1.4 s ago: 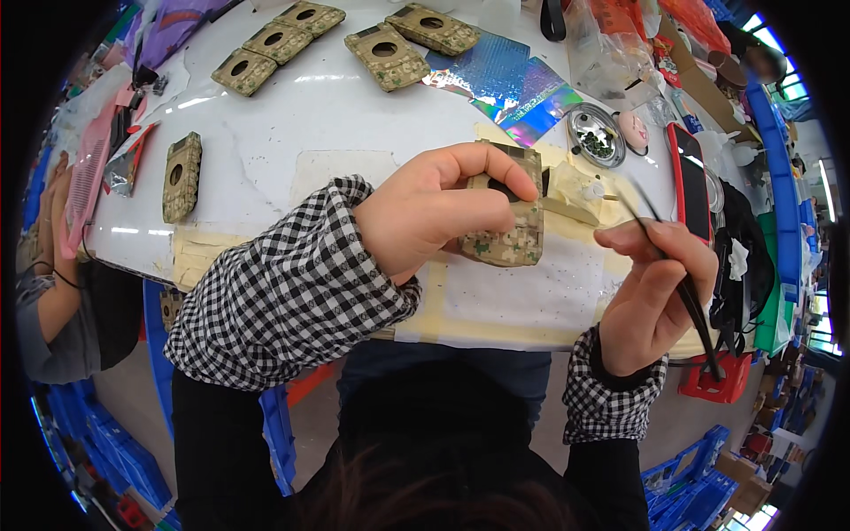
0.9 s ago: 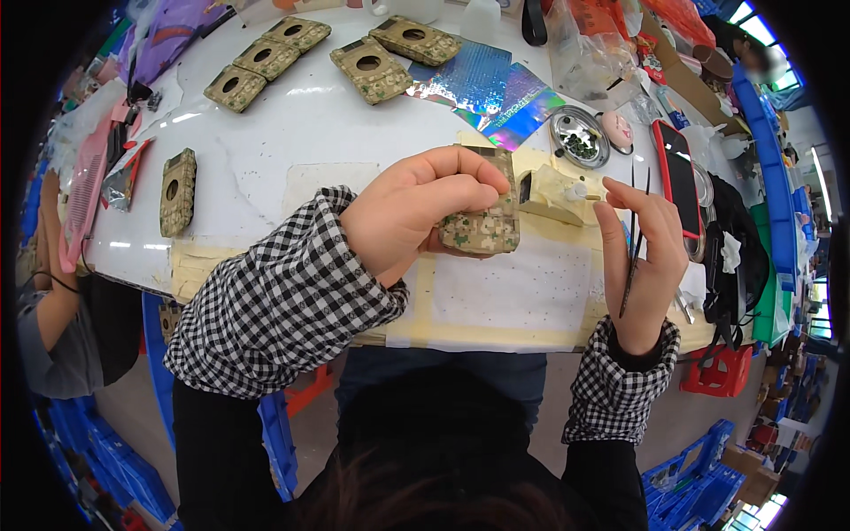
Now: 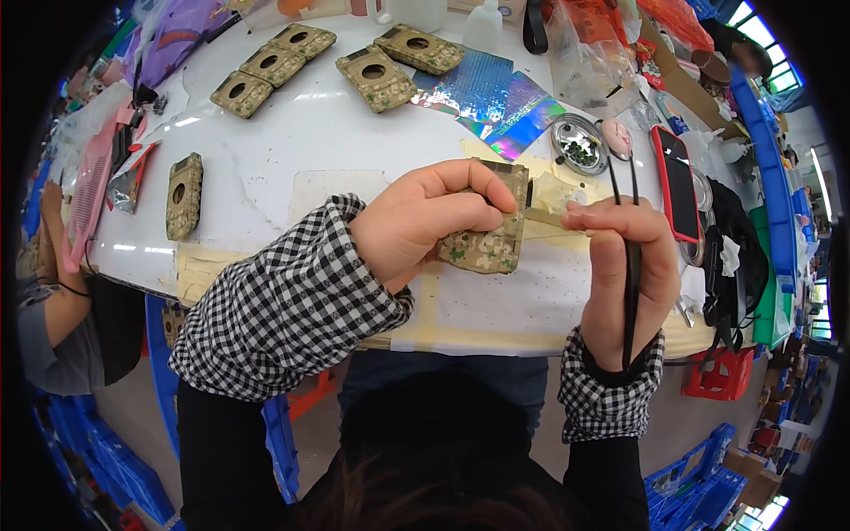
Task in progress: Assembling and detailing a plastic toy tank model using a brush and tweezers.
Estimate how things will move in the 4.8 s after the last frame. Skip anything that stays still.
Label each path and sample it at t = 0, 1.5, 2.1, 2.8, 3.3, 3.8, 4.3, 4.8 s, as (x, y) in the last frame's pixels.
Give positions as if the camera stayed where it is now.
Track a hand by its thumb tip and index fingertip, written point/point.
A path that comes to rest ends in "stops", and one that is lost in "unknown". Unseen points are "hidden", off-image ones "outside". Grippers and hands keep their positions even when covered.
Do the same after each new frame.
camouflage toy tank hull: (487, 219) (490, 221) (479, 202) stops
black tweezers: (631, 252) (651, 253) (646, 270) (549, 320) (539, 309) stops
left hand: (494, 214)/(506, 207) (494, 219)/(509, 211) (485, 198)/(495, 189) (484, 185)/(497, 178) unknown
right hand: (590, 232)/(592, 216) (629, 203)/(624, 199) (624, 243)/(642, 194) (505, 327)/(511, 296) (488, 316)/(492, 306) (484, 316)/(490, 308) (486, 317)/(493, 306) (491, 316)/(497, 310)

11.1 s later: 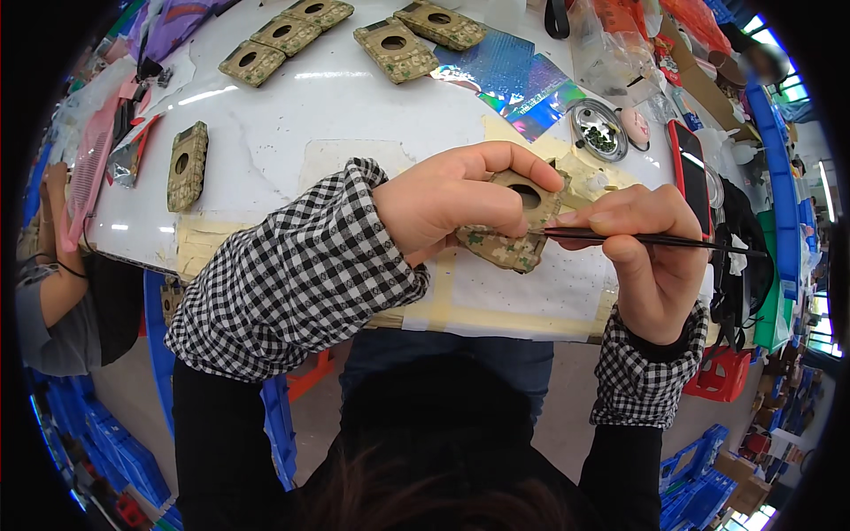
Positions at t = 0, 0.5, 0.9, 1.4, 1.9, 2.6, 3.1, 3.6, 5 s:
camouflage toy tank hull: hidden (513, 219) (512, 218) (509, 199) (506, 168) (508, 165) (507, 168) (506, 167) (512, 188)
black tweezers: (649, 239) (649, 240) (650, 236) (664, 222) (677, 224) (654, 220) (660, 219) (661, 219) (642, 226)
right hand: (591, 243)/(594, 222) (591, 242)/(593, 221) (597, 238)/(596, 219) (637, 228)/(632, 194) (651, 222)/(641, 191) (623, 224)/(632, 204) (633, 217)/(638, 202) (633, 213)/(640, 201) (608, 218)/(582, 206)

